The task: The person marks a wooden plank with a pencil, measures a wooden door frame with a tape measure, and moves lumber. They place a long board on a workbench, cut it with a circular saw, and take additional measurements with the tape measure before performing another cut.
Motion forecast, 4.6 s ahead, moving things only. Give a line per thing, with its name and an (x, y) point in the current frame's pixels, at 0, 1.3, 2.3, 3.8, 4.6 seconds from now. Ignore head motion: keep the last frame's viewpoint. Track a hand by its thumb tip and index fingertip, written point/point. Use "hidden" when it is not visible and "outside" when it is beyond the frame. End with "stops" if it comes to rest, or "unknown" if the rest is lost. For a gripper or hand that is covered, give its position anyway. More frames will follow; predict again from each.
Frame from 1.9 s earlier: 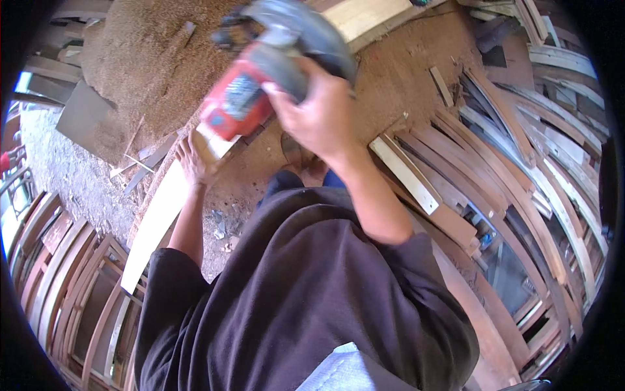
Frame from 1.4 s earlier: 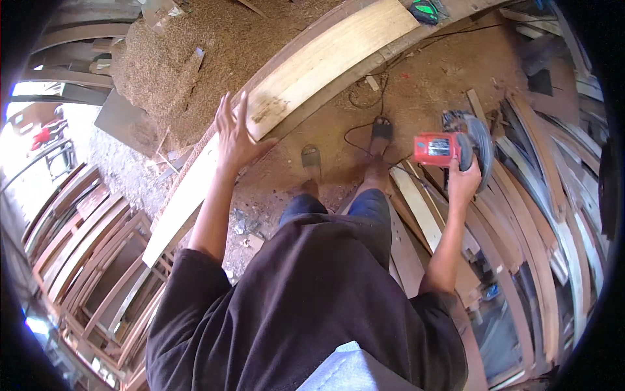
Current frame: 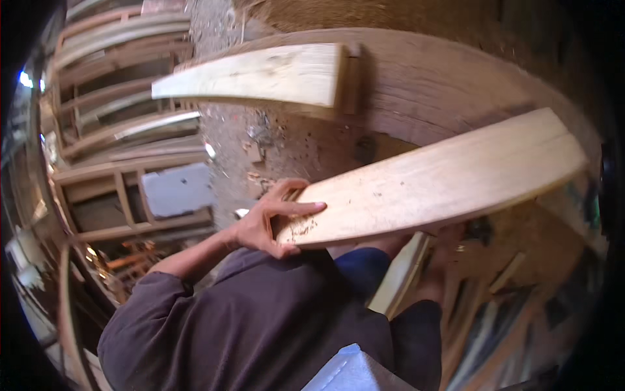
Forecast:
red circular saw: (475, 231) hidden hidden hidden (486, 235)
short pale wooden plank: (439, 181) (282, 246) (272, 241) stops
long pale wooden board: (259, 75) (259, 75) (210, 82) (60, 59) (258, 74)
left hand: (299, 259)/(325, 212) (269, 250)/(279, 248) (244, 147)/(260, 145) (100, 128)/(114, 126) (201, 54)/(195, 46)
right hand: (452, 225)/(462, 220) (330, 152)/(337, 138) (338, 132)/(305, 42) unknown

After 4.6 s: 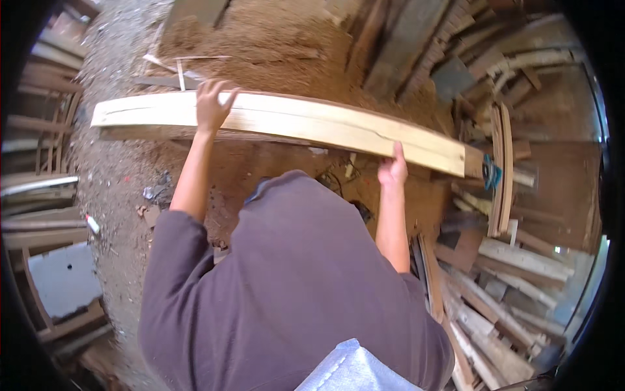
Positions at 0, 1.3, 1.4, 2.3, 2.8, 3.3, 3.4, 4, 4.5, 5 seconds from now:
long pale wooden board: (288, 119) (329, 130) (332, 125) (334, 124) (314, 125) (317, 128) (318, 125) (290, 141) stops
green and black tape measure: hidden (443, 152) (447, 159) (425, 164) (388, 145) (397, 142) (390, 141) (337, 135) (362, 137) (338, 136)
left hand: (241, 96)/(231, 88) (329, 137)/(327, 138) (343, 136)/(339, 137) (333, 147)/(327, 142) (261, 133)/(275, 98) (292, 140)/(297, 105) (307, 138)/(305, 111) (325, 136)/(322, 140) (156, 119)/(154, 119) (138, 121)/(134, 123)
right hand: (398, 143)/(395, 140) (433, 163)/(435, 151) (442, 168)/(444, 155) (416, 160)/(418, 154) (386, 153)/(383, 122) (390, 153)/(393, 131) (384, 146)/(385, 130) (329, 139)/(335, 134) (358, 143)/(356, 139) (336, 142)/(338, 141)

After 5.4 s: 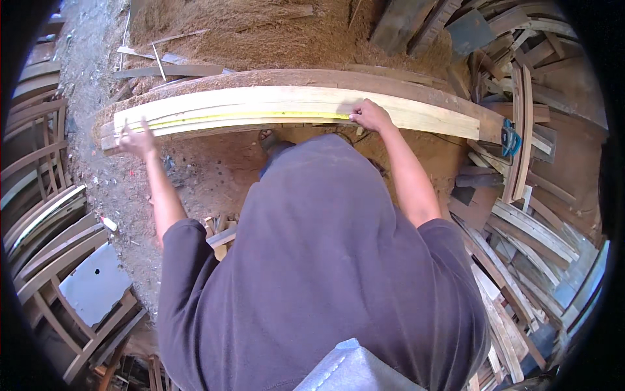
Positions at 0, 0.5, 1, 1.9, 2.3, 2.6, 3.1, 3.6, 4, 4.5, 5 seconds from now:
long pale wooden board: (298, 103) (298, 103) (298, 103) (298, 103) (298, 103) (298, 103) (298, 103) (298, 103) (340, 87) stops
green and black tape measure: (356, 116) (363, 113) (366, 112) (429, 129) (445, 128) (451, 125) (451, 126) (454, 125) (453, 127) (455, 118) (449, 120)
left hand: (144, 119)/(125, 121) (241, 133)/(245, 90) (235, 127)/(239, 81) (247, 151)/(224, 120) (303, 181)/(277, 161) (294, 192)/(271, 175) (285, 203)/(268, 185) (371, 144)/(379, 118) (374, 121)/(390, 92) (376, 119)/(385, 88) (371, 120)/(385, 90)
right hand: (350, 118)/(353, 116) (358, 116)/(363, 113) (361, 115)/(365, 113) (421, 129)/(421, 126) (443, 129)/(440, 127) (449, 129)/(447, 124) (450, 129)/(447, 124) (451, 123)/(451, 123) (452, 124)/(450, 123) (454, 115)/(453, 114) (446, 116)/(446, 114)

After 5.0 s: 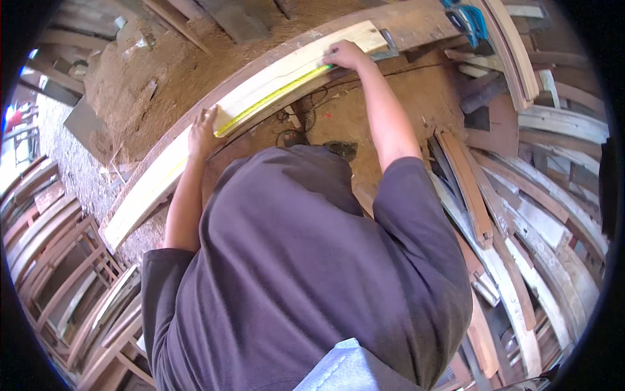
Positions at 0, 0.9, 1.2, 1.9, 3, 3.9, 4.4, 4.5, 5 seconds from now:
long pale wooden board: (232, 106) (228, 123) stops
green and black tape measure: (331, 62) (336, 57) (338, 58) (335, 55) (389, 32) (337, 38) (204, 126) (183, 150) (140, 230)
left hand: (223, 144)/(215, 109) (216, 185)/(202, 182) (218, 186)/(206, 185) (252, 229)/(247, 231) (235, 240)/(230, 238) (230, 208)/(225, 207) (229, 239)/(228, 239) (235, 250)/(235, 249) (229, 288)/(233, 286)
right hand: (319, 63)/(325, 58) (333, 62)/(334, 58) (334, 62)/(331, 57) (335, 61)/(334, 57) (374, 30)/(390, 22) (344, 47)/(343, 42) (199, 132)/(203, 131) (176, 158)/(180, 156) (140, 236)/(141, 235)

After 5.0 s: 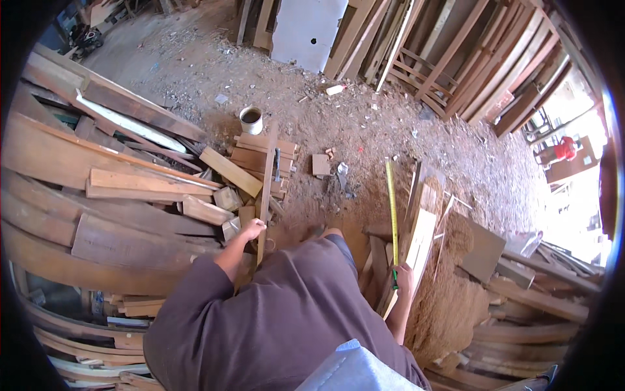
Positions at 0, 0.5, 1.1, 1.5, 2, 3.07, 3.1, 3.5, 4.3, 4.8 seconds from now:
green and black tape measure: (396, 278) (378, 151) (339, 51) outside outside outside outside outside stops
left hand: (266, 225)/(262, 223) (271, 165)/(268, 165) (302, 59)/(302, 60) (279, 31)/(278, 33) (259, 22)/(259, 22) (262, 45)/(263, 46) (264, 45)/(265, 46) (268, 46)/(269, 47) (268, 44)/(268, 46) (264, 43)/(263, 45)
right hand: (396, 266)/(394, 268) (376, 150)/(375, 151) (338, 49)/(337, 52) outside outside outside outside stops

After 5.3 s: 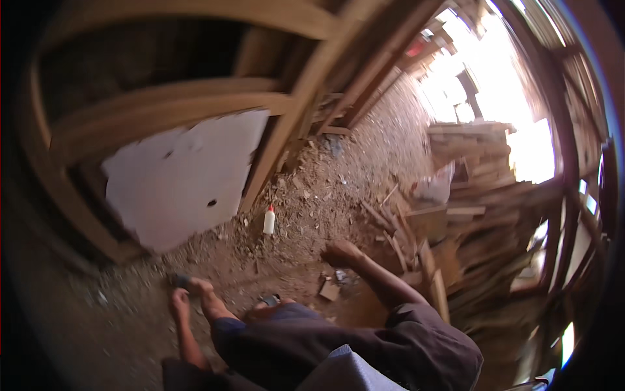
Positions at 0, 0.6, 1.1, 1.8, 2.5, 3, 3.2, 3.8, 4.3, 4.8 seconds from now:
green and black tape measure: (329, 254) (362, 329) (405, 327) (447, 308) (443, 313) (446, 335) stops
left hand: (185, 295)/(186, 293) (351, 256)/(351, 256) (413, 262)/(410, 262) (423, 270)/(421, 268) (418, 266)/(415, 264) (438, 298)/(440, 290) (441, 321)/(445, 313) (438, 332)/(441, 324) (434, 336)/(435, 330) (436, 327)/(438, 320)
right hand: (324, 260)/(325, 259) (362, 328)/(359, 329) (407, 325)/(405, 326) (447, 307)/(446, 308) (442, 315)/(441, 312) (446, 335)/(446, 334) (446, 334)/(446, 333) (443, 335)/(444, 330) stops

